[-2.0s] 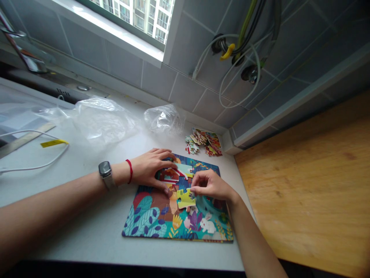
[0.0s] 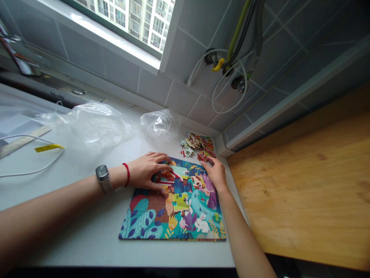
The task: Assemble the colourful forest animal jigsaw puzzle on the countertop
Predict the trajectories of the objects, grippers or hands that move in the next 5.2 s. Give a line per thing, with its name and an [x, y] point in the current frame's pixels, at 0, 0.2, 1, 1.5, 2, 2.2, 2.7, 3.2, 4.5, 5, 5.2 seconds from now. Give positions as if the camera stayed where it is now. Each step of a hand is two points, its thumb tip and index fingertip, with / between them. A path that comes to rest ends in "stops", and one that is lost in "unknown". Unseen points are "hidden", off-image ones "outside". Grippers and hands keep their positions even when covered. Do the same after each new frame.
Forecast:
orange barn-window puzzle piece: [204, 158] [204, 158] [179, 182] [179, 179] [178, 180] [169, 185] [164, 191] [163, 191] [164, 186] stops
left hand: [166, 194]/[174, 174] [166, 193]/[174, 174] [165, 183]/[171, 170] [165, 183]/[172, 170] [168, 171]/[172, 170] [167, 168]/[172, 170] [164, 177]/[171, 170] [163, 180]/[171, 170] [167, 173]/[172, 170] stops
right hand: [201, 161]/[204, 158] [202, 161]/[205, 157] [182, 177]/[183, 177] [183, 174]/[186, 175] [183, 174]/[185, 175] [175, 182]/[176, 182] [171, 188]/[167, 184] [171, 189]/[164, 185] [202, 161]/[202, 156] stops

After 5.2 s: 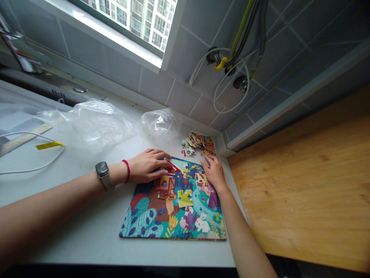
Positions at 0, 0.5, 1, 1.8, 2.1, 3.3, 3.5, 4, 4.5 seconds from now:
orange barn-window puzzle piece: [165, 185] [165, 185] [165, 185] [165, 185] [165, 185] [165, 185] [165, 184] [176, 186] [176, 186]
red barn puzzle piece with white cross: [206, 154] [206, 154] [205, 156] [204, 158] [205, 158] [165, 169] [160, 169] stops
left hand: [168, 172]/[172, 169] [168, 172]/[172, 170] [169, 171]/[172, 170] [169, 165]/[176, 158] [169, 162]/[176, 154] [160, 179]/[171, 160] [157, 174]/[169, 157] [155, 174]/[160, 169] [157, 175]/[165, 162]
right hand: [203, 161]/[203, 156] [199, 160]/[201, 154] [202, 158]/[207, 157] [199, 160]/[205, 157] [201, 160]/[205, 156] [168, 198]/[166, 169] [169, 198]/[166, 172] stops

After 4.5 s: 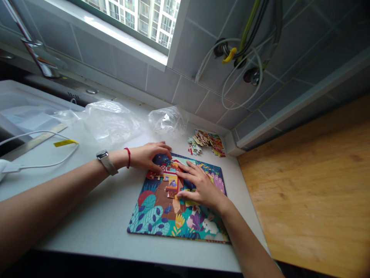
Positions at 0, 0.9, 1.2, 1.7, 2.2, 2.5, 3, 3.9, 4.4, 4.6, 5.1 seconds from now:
red barn puzzle piece with white cross: [165, 168] [174, 168] stops
pink and white puzzle piece: hidden [208, 180] [207, 180] [209, 181] [211, 181] [210, 182] [214, 184] stops
left hand: [163, 173]/[171, 160] [174, 173]/[177, 167] [175, 174]/[177, 167] [174, 180]/[178, 167] [172, 183]/[179, 168] [171, 183]/[179, 168] [171, 183]/[179, 168] [175, 177]/[178, 168] [175, 174]/[179, 167] [175, 173]/[178, 167] [174, 177]/[178, 167]
right hand: [177, 198]/[174, 173] [207, 184]/[207, 172] [209, 187]/[212, 179] [202, 216]/[205, 194] [215, 194]/[218, 184] [214, 188]/[216, 179] [216, 185]/[221, 181] [199, 161]/[199, 150] [198, 157]/[201, 157] [193, 159]/[197, 149] [203, 156]/[205, 151]

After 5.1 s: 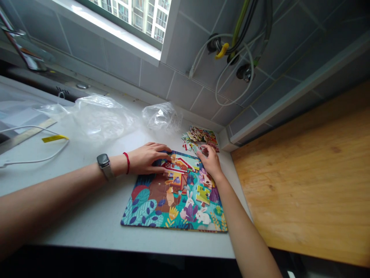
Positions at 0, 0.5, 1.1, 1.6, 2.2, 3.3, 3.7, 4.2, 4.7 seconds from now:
pale mint puzzle piece: [195, 148] [206, 151] [211, 165] [210, 166] [209, 166] [206, 166] [206, 166] [210, 166] [212, 167]
right hand: [197, 152]/[199, 147] [205, 152]/[207, 146] [212, 166]/[213, 162] [210, 169]/[210, 163] [208, 168]/[207, 160] [205, 168]/[206, 162] [204, 168]/[205, 161] [205, 170]/[208, 163] [209, 165]/[211, 162]

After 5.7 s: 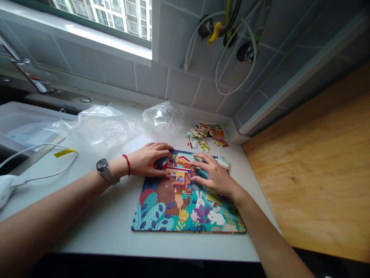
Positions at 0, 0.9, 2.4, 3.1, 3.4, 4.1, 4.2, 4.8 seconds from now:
large lime-green puzzle piece: [214, 198] [214, 198] [214, 198] [214, 198] [214, 198] [211, 198] [205, 207] [208, 206]
pink and white puzzle piece: [217, 177] [217, 177] [217, 177] [217, 177] [217, 177] [212, 182] [205, 190] [205, 190]
small yellow-green puzzle piece: [204, 145] [204, 145] [225, 175] [218, 168] stops
left hand: [169, 177]/[172, 162] [169, 155]/[169, 156] stops
right hand: [193, 177]/[189, 163] [211, 151]/[209, 149] [223, 171]/[231, 173] [220, 168]/[222, 159] [219, 167]/[220, 156] [203, 214]/[205, 186] [199, 221]/[200, 191] [221, 168]/[219, 158]

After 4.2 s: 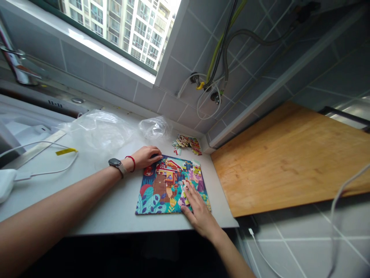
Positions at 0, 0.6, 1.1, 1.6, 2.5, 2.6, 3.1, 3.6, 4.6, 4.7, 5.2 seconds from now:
right hand: [183, 206]/[184, 185] [198, 170]/[197, 163] [195, 169]/[196, 162] [195, 171]/[196, 162] [196, 172]/[200, 165] [195, 170]/[200, 165] [193, 166]/[201, 167] [195, 167]/[199, 164] [200, 170]/[198, 167] [200, 170]/[198, 166] [203, 176]/[200, 172]

